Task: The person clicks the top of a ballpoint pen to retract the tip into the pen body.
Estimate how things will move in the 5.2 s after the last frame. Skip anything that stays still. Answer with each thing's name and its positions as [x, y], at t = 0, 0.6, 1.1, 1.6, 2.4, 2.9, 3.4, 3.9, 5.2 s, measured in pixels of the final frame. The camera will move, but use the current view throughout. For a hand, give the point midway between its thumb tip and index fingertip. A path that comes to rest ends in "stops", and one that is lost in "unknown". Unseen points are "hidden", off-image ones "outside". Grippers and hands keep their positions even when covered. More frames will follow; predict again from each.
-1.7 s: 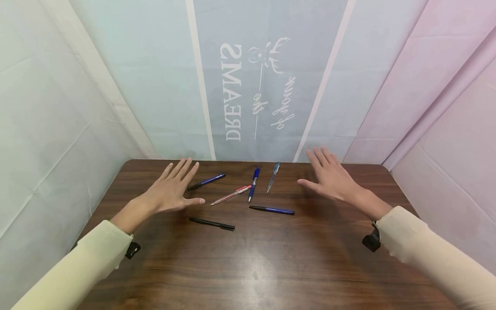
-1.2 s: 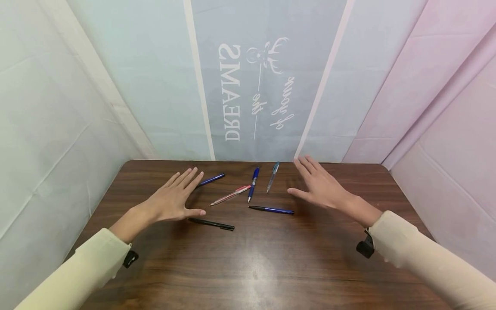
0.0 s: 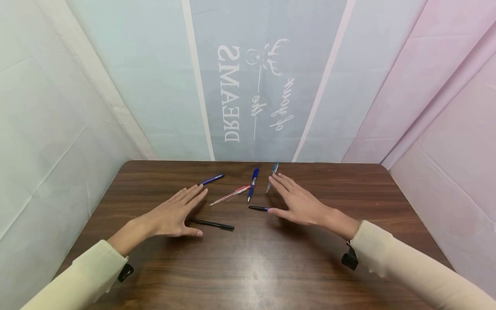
black pen: [212, 224] [212, 224] [212, 224] [212, 224] [212, 224] [212, 224] [213, 224] [214, 223] [223, 206]
left hand: [206, 213] [206, 220] [206, 223] [204, 220] [206, 224] [204, 225] [204, 226] [204, 227] [220, 218]
right hand: [273, 195] [262, 208] [250, 216] [241, 220] [230, 226] [228, 229] [230, 227] [231, 227] [235, 189]

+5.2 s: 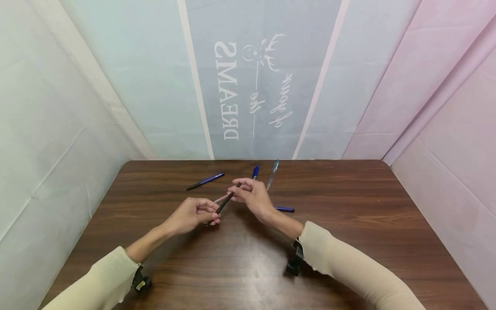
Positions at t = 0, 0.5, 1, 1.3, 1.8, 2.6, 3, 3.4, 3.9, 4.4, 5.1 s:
black pen: [223, 204] [231, 200] [233, 196] [233, 198] [233, 202] [229, 201] [227, 200] [223, 202] [214, 207] [204, 211] [192, 215]
left hand: [220, 215] [231, 210] [237, 206] [237, 207] [237, 212] [233, 211] [231, 211] [228, 214] [218, 219] [206, 223] [194, 226]
right hand: [235, 187] [236, 178] [234, 176] [233, 178] [232, 183] [229, 184] [228, 183] [225, 184] [216, 190] [205, 195] [195, 199]

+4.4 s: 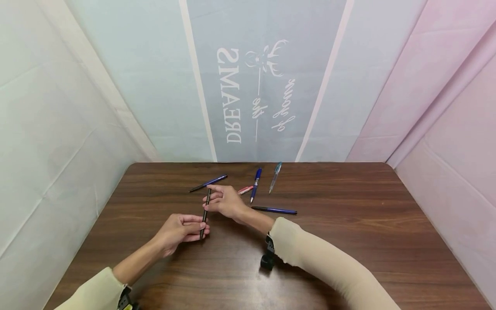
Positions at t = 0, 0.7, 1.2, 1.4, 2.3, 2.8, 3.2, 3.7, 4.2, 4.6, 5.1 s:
black pen: [205, 214] [195, 217] [191, 219] [189, 220] [186, 227] stops
left hand: [208, 225] [196, 229] [190, 230] [189, 231] [186, 238] [184, 239] [184, 239] [184, 237] [183, 225] [180, 209] [185, 194]
right hand: [207, 198] [197, 202] [195, 204] [194, 205] [191, 212] [189, 214] [189, 213] [193, 207] [203, 199] [215, 191] [225, 182]

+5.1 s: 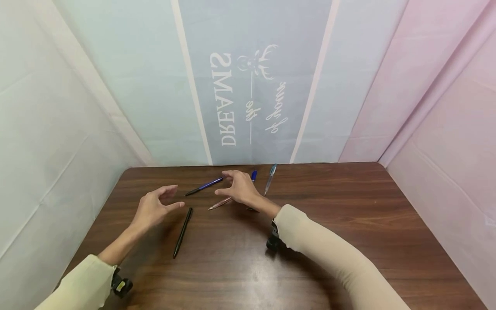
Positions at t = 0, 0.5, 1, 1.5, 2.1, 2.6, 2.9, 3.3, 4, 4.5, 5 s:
left hand: [180, 196] [186, 190] [189, 189] [193, 189] [194, 189] [195, 189] [195, 190] [194, 191] [195, 191] [197, 191] [205, 193]
right hand: [221, 183] [224, 181] [222, 181] [222, 179] [221, 179] [221, 179] [221, 179] [221, 180] [221, 179] [222, 173] [222, 167]

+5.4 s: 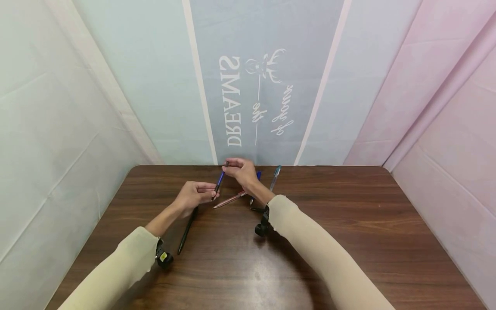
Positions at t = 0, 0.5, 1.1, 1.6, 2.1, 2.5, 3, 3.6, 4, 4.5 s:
blue pen with black grip: [219, 182] [223, 182] [224, 186] [223, 189] [223, 192] [222, 194] [220, 196] [217, 195] [214, 199] [210, 208]
left hand: [217, 192] [223, 194] [225, 197] [226, 199] [225, 202] [225, 203] [223, 205] [218, 205] [215, 210] [210, 220]
right hand: [226, 165] [225, 167] [225, 171] [225, 174] [223, 177] [223, 179] [222, 180] [219, 179] [217, 184] [214, 192]

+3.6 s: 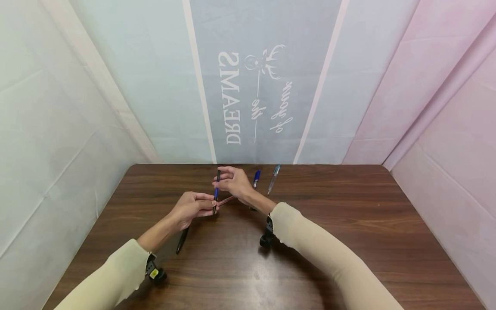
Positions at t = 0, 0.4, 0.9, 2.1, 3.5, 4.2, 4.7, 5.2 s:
blue pen with black grip: [216, 193] [213, 196] [209, 205] [200, 223] [199, 231] stops
left hand: [217, 203] [213, 207] [209, 217] [200, 235] [199, 242] [199, 243] [200, 240] [200, 228]
right hand: [218, 177] [216, 181] [213, 190] [204, 206] [204, 214] [202, 216] [205, 214] [211, 210]

